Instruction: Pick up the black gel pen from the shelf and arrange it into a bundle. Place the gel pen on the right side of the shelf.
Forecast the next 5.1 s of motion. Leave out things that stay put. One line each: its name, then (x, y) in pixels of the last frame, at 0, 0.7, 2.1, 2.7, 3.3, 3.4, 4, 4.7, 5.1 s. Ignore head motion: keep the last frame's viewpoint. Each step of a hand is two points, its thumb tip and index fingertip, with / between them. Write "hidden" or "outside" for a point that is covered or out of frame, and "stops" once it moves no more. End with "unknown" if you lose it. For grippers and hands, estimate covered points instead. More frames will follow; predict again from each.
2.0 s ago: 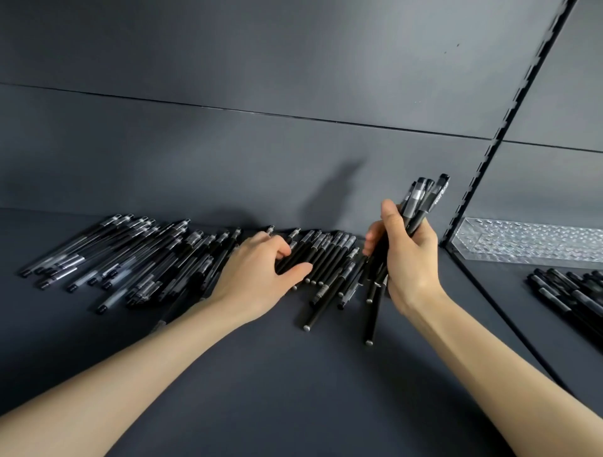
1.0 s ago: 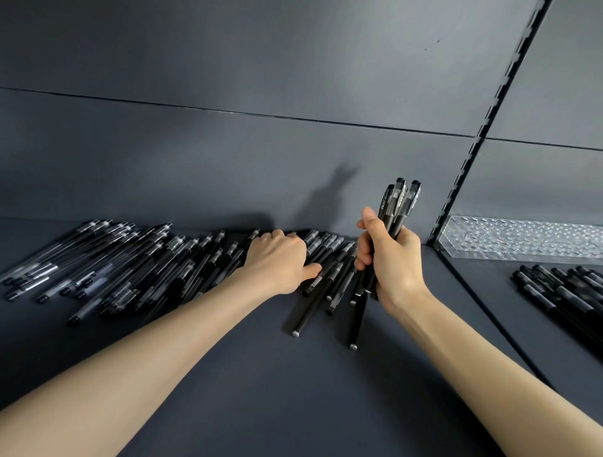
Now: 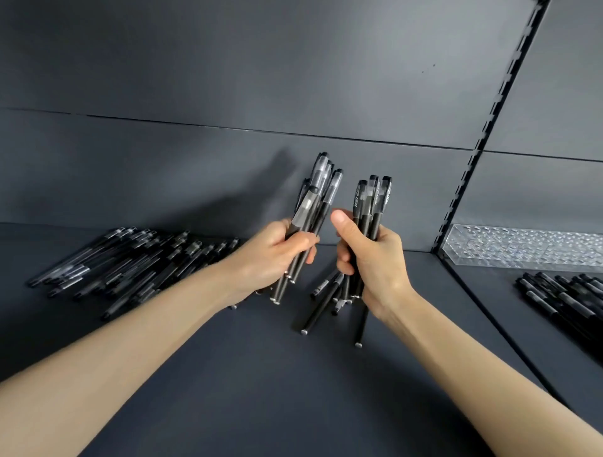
bundle of black gel pens: (364, 236) (288, 251) (301, 248) (271, 260) (551, 344) outside outside outside (600, 330)
left hand: (316, 230)/(311, 259) (301, 269)/(302, 274) (260, 266)/(262, 255) (300, 236)/(298, 221) outside outside outside outside/(585, 271) outside/(585, 275)
right hand: (332, 213)/(335, 224) (249, 250)/(253, 247) (258, 244)/(262, 242) (232, 287)/(242, 297) (547, 350)/(552, 358) outside outside outside outside

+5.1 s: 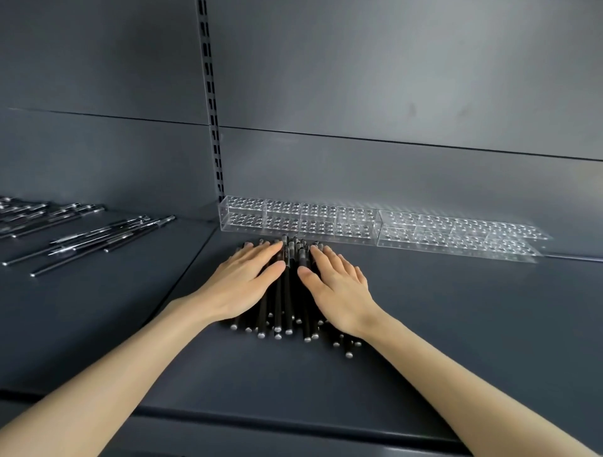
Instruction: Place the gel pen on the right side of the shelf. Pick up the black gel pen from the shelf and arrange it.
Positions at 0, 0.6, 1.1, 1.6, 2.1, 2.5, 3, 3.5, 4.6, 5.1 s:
small bundle of black gel pens: (99, 240) (99, 240) (99, 240) (99, 240) (98, 223) (153, 218) (159, 237) (161, 219) (170, 222) (166, 224)
left hand: (283, 260)/(283, 235) (260, 243)/(262, 246) (66, 250)/(72, 258) (10, 254)/(23, 238) (24, 226)/(21, 231) (87, 229)/(82, 230) (89, 235)/(75, 234) (84, 235)/(91, 239) (103, 223)/(98, 239) (95, 234)/(97, 235)
right hand: (302, 265)/(311, 241) (303, 241)/(293, 245) (120, 240)/(125, 247) (30, 248)/(37, 253) (56, 209)/(63, 224) (125, 199)/(111, 201) (122, 212)/(109, 225) (135, 189)/(117, 198) (138, 193)/(133, 203) (127, 196)/(128, 209)

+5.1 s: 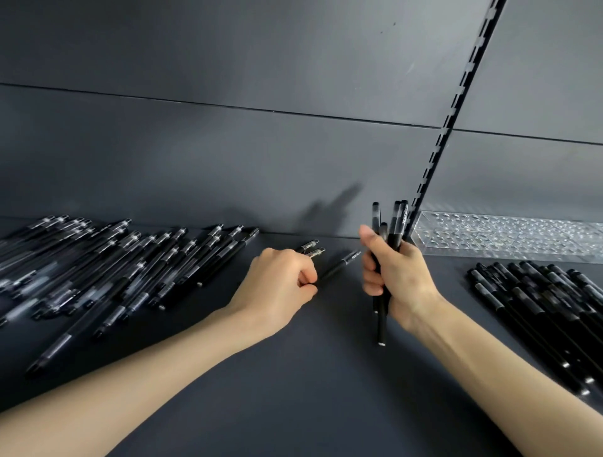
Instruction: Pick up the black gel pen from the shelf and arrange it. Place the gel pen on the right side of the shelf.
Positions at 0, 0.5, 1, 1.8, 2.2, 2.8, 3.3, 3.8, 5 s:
small bundle of black gel pens: (386, 256) (331, 237) (303, 246) (304, 247) (301, 246) (245, 268) (257, 275) (485, 320) (590, 331)
left hand: (314, 277)/(317, 278) (240, 265)/(230, 257) (224, 260)/(210, 256) (211, 263)/(194, 269) (255, 281)/(251, 291) (270, 234)/(270, 200) (275, 219)/(263, 213) (553, 265)/(516, 255) outside/(589, 274)
right hand: (359, 227)/(368, 244) (300, 210)/(304, 232) (252, 233)/(275, 261) (263, 229)/(257, 243) (254, 232)/(271, 253) (191, 296)/(203, 301) (217, 295)/(225, 293) (506, 349)/(514, 362) outside

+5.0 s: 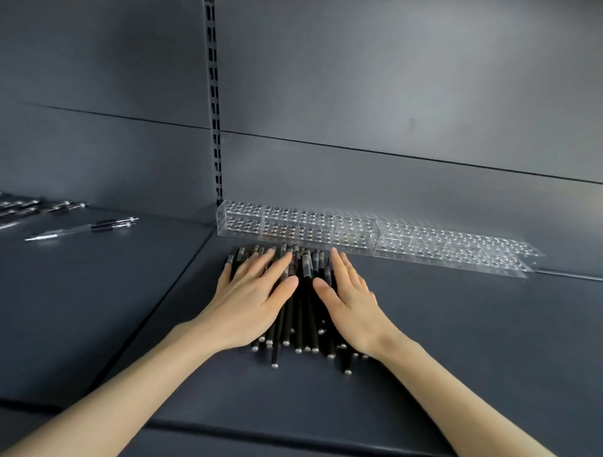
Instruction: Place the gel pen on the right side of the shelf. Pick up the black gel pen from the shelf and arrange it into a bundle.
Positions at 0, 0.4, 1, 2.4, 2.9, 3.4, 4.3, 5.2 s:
small bundle of black gel pens: (303, 300) (283, 301) (283, 301) hidden hidden hidden hidden hidden
left hand: (292, 276)/(292, 246) (294, 272)/(291, 243) (222, 246)/(226, 256) outside outside outside outside outside
right hand: (316, 276)/(330, 245) (313, 275)/(324, 250) (269, 238)/(272, 243) outside outside outside outside outside

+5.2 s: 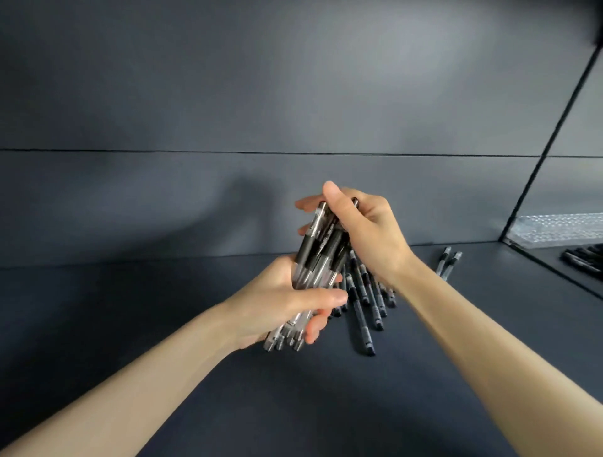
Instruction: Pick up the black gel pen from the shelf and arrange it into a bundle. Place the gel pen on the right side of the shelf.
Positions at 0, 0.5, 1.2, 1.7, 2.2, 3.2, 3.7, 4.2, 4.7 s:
bundle of clear-barrel black gel pens: (311, 273) outside outside outside outside outside outside outside hidden
left hand: (345, 293)/(331, 296) outside outside outside outside outside outside outside outside
right hand: (321, 185)/(306, 208) outside outside outside outside outside outside outside outside

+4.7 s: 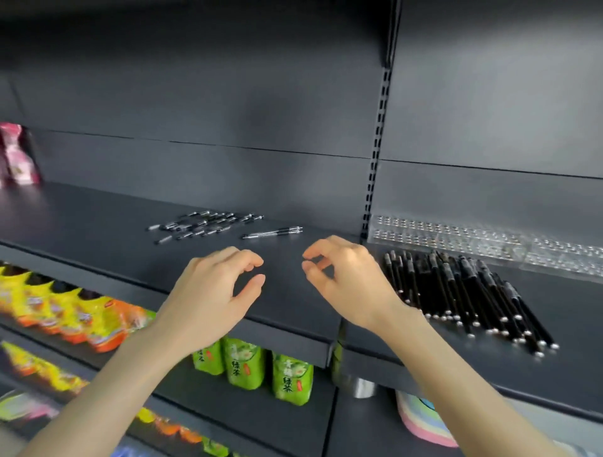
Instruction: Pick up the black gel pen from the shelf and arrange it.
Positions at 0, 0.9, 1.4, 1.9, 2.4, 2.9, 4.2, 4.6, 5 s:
bundle of clear-barrel black gel pens: (203, 225) (203, 225) (218, 231) (218, 232) (213, 227) (212, 212) (200, 198) (204, 205) (200, 207)
left hand: (266, 273)/(264, 265) (208, 224)/(194, 206) (202, 221)/(197, 206) (203, 224)/(201, 203) (205, 223)/(210, 202) (204, 218)/(205, 183) (192, 209)/(197, 206) (194, 215)/(200, 214) (193, 224)/(190, 218)
right hand: (305, 259)/(302, 256) (236, 225)/(253, 227) (230, 216)/(241, 211) (226, 219)/(242, 213) (202, 203)/(203, 208) (191, 188)/(203, 192) (170, 194)/(182, 177) (173, 193)/(192, 176) (179, 187)/(207, 146)

